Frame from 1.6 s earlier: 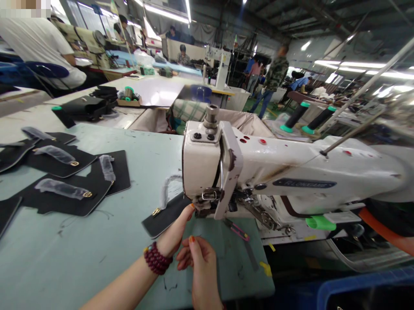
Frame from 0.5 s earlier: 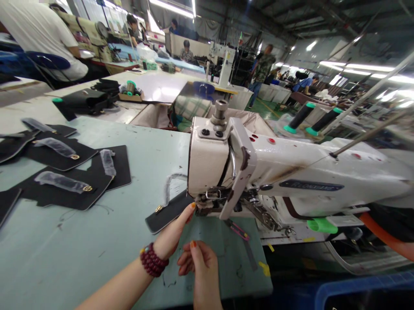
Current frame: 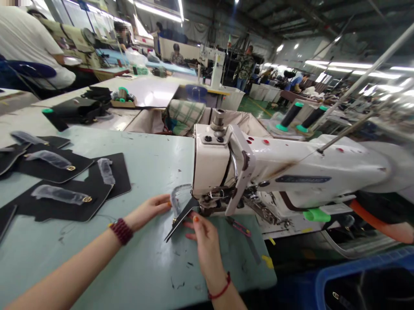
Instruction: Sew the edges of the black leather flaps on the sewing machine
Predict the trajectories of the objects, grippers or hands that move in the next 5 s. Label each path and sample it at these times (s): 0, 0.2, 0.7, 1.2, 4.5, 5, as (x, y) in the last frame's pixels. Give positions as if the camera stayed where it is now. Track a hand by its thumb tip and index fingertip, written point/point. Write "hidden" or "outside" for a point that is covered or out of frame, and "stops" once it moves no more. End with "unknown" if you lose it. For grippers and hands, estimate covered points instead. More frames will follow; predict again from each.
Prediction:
black leather flap with wrapped handle: (184, 215) (178, 214) (182, 228) (186, 222) (192, 219) (193, 219)
left hand: (172, 203)/(176, 198) (189, 196)/(193, 195) (193, 205)/(197, 201) (196, 203)/(200, 198) unknown
right hand: (196, 215)/(188, 214) (190, 209)/(180, 214) (197, 217)/(191, 225) (196, 216)/(194, 232) (212, 211)/(209, 220) (211, 212)/(212, 220)

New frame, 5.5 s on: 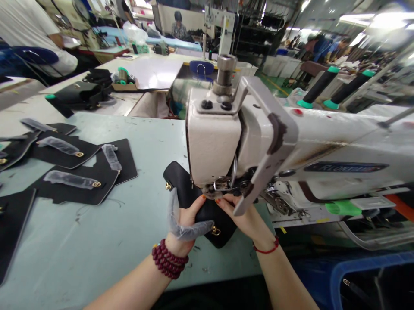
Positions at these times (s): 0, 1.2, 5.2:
black leather flap with wrapped handle: (197, 207) (193, 206) (174, 199)
left hand: (205, 194)/(206, 188) (193, 193)/(192, 182) unknown
right hand: (217, 200)/(219, 213) (207, 202)/(204, 216) (212, 211)/(212, 228)

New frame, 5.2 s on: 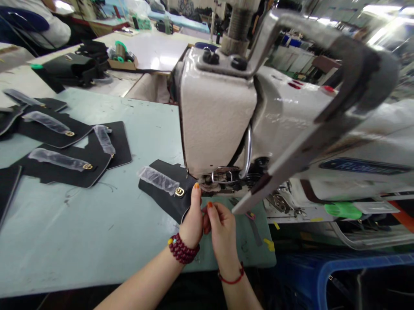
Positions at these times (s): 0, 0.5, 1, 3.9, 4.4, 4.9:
black leather flap with wrapped handle: (168, 188) (169, 185) (162, 197) (159, 197) (166, 194) (168, 192)
right hand: (207, 203)/(206, 220) (195, 190)/(194, 209) (198, 191)/(195, 208) (203, 198)/(201, 219) (203, 188)/(199, 211) (202, 191)/(196, 209)

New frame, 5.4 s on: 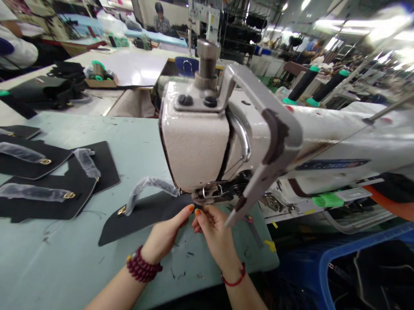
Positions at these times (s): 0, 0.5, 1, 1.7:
right hand: (197, 209)/(194, 221) (197, 206)/(194, 218) (197, 203)/(194, 219) (192, 225)/(190, 235)

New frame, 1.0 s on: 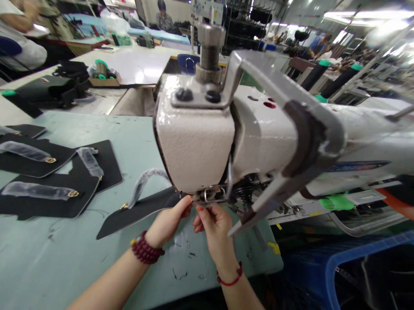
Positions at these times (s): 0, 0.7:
left hand: (195, 204)/(196, 205) (195, 194)/(196, 204)
right hand: (199, 204)/(196, 221) (194, 227)/(192, 236)

